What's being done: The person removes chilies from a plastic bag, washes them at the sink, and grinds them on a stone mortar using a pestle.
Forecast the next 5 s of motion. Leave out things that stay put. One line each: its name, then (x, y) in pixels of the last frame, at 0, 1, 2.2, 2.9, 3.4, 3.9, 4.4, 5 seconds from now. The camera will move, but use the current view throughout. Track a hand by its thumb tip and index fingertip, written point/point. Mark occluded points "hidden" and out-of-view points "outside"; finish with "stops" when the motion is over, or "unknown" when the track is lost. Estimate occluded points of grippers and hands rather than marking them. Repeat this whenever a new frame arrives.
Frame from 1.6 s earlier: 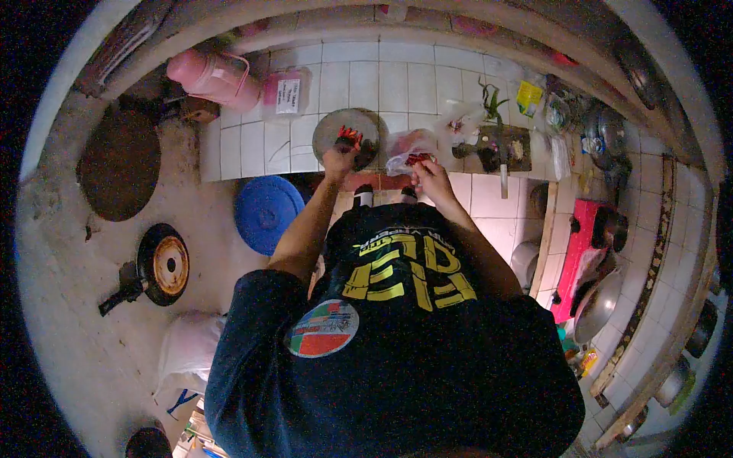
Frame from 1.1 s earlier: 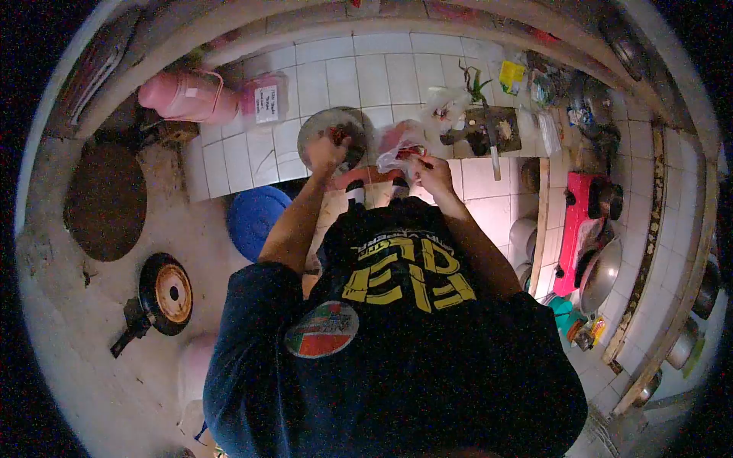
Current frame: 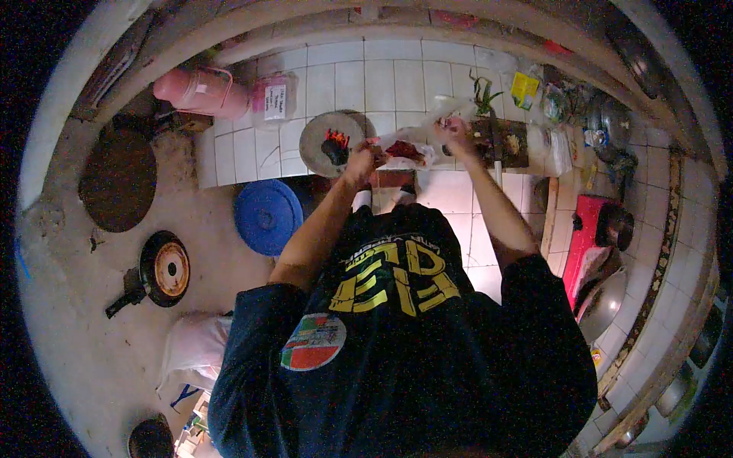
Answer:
clear plastic bag of red chilies: (404, 149) (399, 163) (394, 172) (398, 166) (399, 148) (395, 144) stops
left hand: (379, 149)/(380, 138) (368, 137)/(370, 145) (362, 144)/(373, 145) (360, 144)/(361, 157) (374, 134)/(376, 140) (373, 143)/(368, 132) (372, 170)/(371, 156) (398, 175)/(396, 155)
right hand: (437, 132)/(446, 118) (448, 153)/(436, 154) (430, 164)/(429, 170) (446, 153)/(440, 150) (425, 128)/(412, 132) (417, 136)/(427, 130) (402, 152)/(397, 139) (409, 146)/(401, 132)

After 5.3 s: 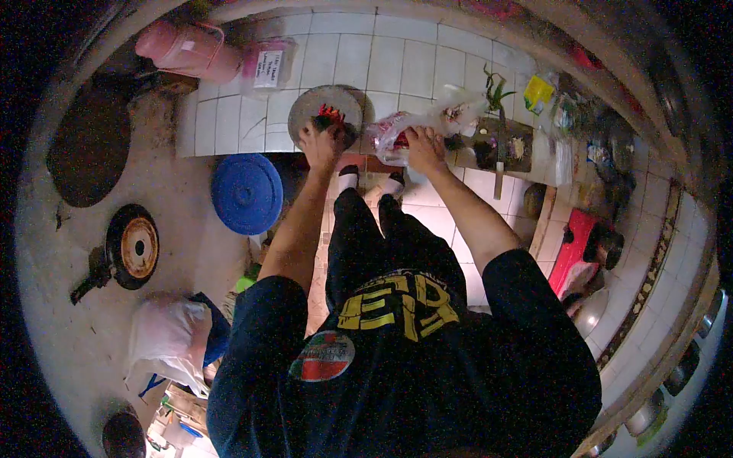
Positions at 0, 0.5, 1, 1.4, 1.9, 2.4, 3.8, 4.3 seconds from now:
clear plastic bag of red chilies: (393, 137) (396, 140) (397, 138) (396, 137) (407, 137) stops
dark stone pestle: (322, 125) (315, 129) (312, 127) (306, 123) (309, 137) (342, 141) (357, 153) (349, 149)
left hand: (337, 135)/(334, 126) (322, 139)/(308, 131) (316, 140)/(304, 130) (302, 133)/(292, 124) (302, 146)/(316, 143) (331, 154)/(325, 136) (341, 135)/(334, 119) (333, 145)/(337, 147)
right hand: (414, 147)/(408, 129) (415, 152)/(413, 136) (409, 155)/(410, 138) (405, 148)/(409, 145) (324, 141)/(316, 149) (344, 145)/(349, 139) (359, 158)/(360, 159) (350, 156)/(354, 154)

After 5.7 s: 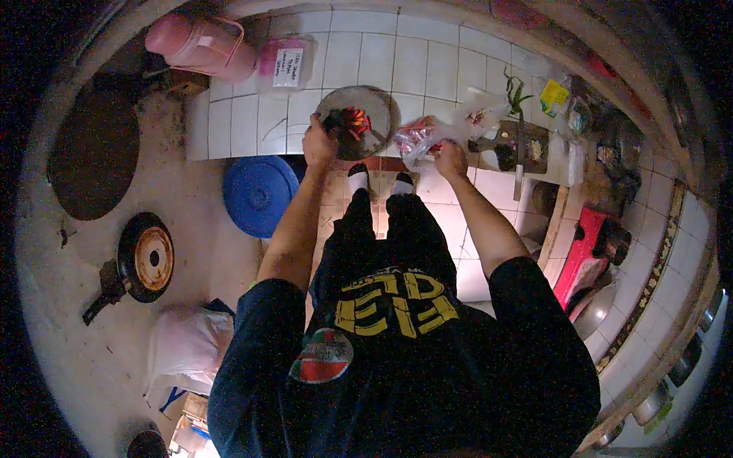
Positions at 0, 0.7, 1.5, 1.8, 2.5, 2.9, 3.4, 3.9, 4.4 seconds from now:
clear plastic bag of red chilies: (423, 137) (420, 138) (419, 136) (417, 136) (426, 133) (427, 138) (419, 128) (420, 125) (421, 115)
left hand: (335, 130)/(318, 116) (337, 126)/(319, 117) (325, 120)/(307, 117) (335, 121)/(316, 114) (340, 126)/(319, 117) (340, 130)/(323, 118) (404, 154)/(399, 142) (400, 149)/(393, 129) (403, 135)/(402, 112)
right hand: (436, 154)/(439, 146) (427, 152)/(431, 146) (424, 149)/(427, 139) (432, 139)/(439, 139) (428, 111)/(433, 112) (428, 126)/(429, 127) (433, 123)/(421, 109) (441, 132)/(437, 112) (438, 116)/(431, 110)

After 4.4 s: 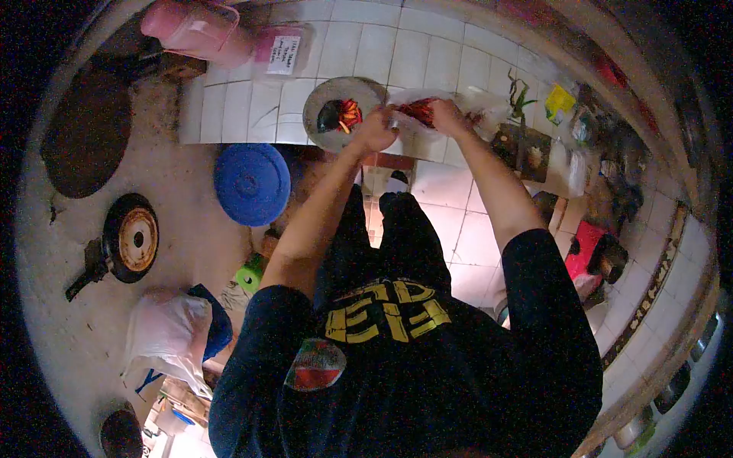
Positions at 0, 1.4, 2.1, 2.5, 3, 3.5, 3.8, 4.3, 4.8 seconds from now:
left hand: (396, 131)/(396, 107) (399, 156)/(402, 126) (394, 151)/(395, 131) (392, 139)/(393, 125) (395, 124)/(393, 114) (400, 127)/(400, 112) (399, 126)/(402, 110) (414, 122)/(413, 114) (428, 119)/(429, 120)
right hand: (435, 115)/(429, 108) (425, 121)/(430, 119) (423, 126)/(426, 126) (447, 110)/(449, 109) (431, 113)/(435, 109) (431, 115)/(432, 111) (428, 115)/(430, 113) (427, 120)/(424, 116) (430, 129)/(429, 124)

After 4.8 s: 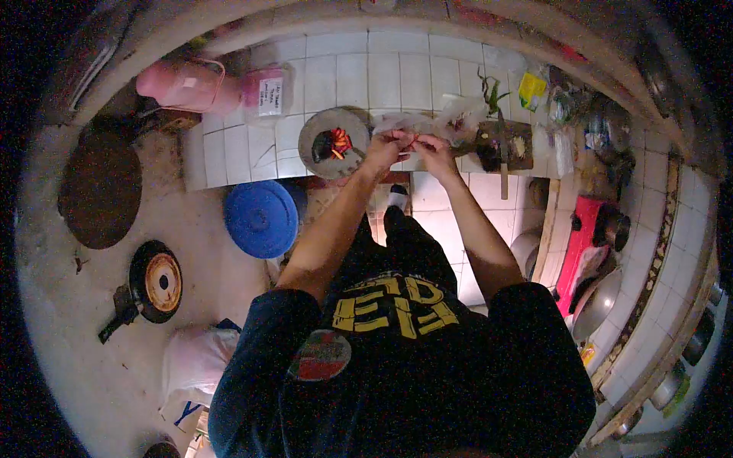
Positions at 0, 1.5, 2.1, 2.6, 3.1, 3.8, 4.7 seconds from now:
single small red chili: (412, 141) (395, 138) (338, 149) hidden hidden hidden hidden
left hand: (409, 136)/(410, 136) (410, 144)/(406, 140) (346, 152)/(344, 152) (340, 150)/(338, 149) (331, 155)/(328, 149) (319, 156)/(318, 141) (315, 179)/(316, 169)
right hand: (413, 144)/(412, 140) (471, 124)/(469, 121) (447, 149)/(448, 141) (427, 192)/(427, 184) (391, 210)/(392, 202) (344, 157)/(338, 136) (336, 156)/(339, 148)

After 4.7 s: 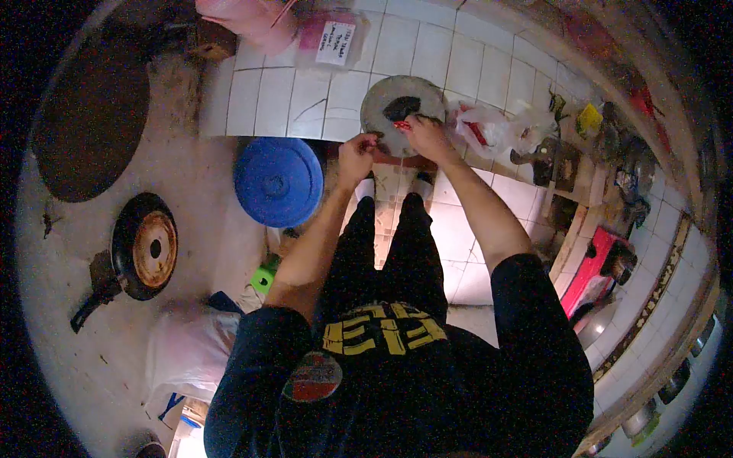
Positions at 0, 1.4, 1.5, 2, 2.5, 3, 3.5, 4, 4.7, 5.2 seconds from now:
handful of small red and orange chilies: (402, 125) (442, 187) (443, 187) (442, 140) (434, 131) (434, 128) (428, 128) (422, 112) (431, 134) (434, 141)
left hand: (372, 151)/(374, 140) (420, 131)/(422, 120) (420, 132)/(423, 119) (410, 151)/(414, 138) (408, 157)/(410, 146) (405, 131)/(403, 127) (418, 123)/(420, 117) (429, 134)/(430, 120) (409, 108)/(406, 88) (401, 107)/(403, 96)
right hand: (405, 131)/(408, 123) (442, 177)/(438, 184) (442, 176)/(438, 184) (441, 128)/(436, 135) (431, 120)/(428, 128) (433, 114)/(428, 121) (429, 116)/(418, 118) (430, 115)/(418, 116) (435, 117)/(426, 122) (435, 129)/(426, 132)

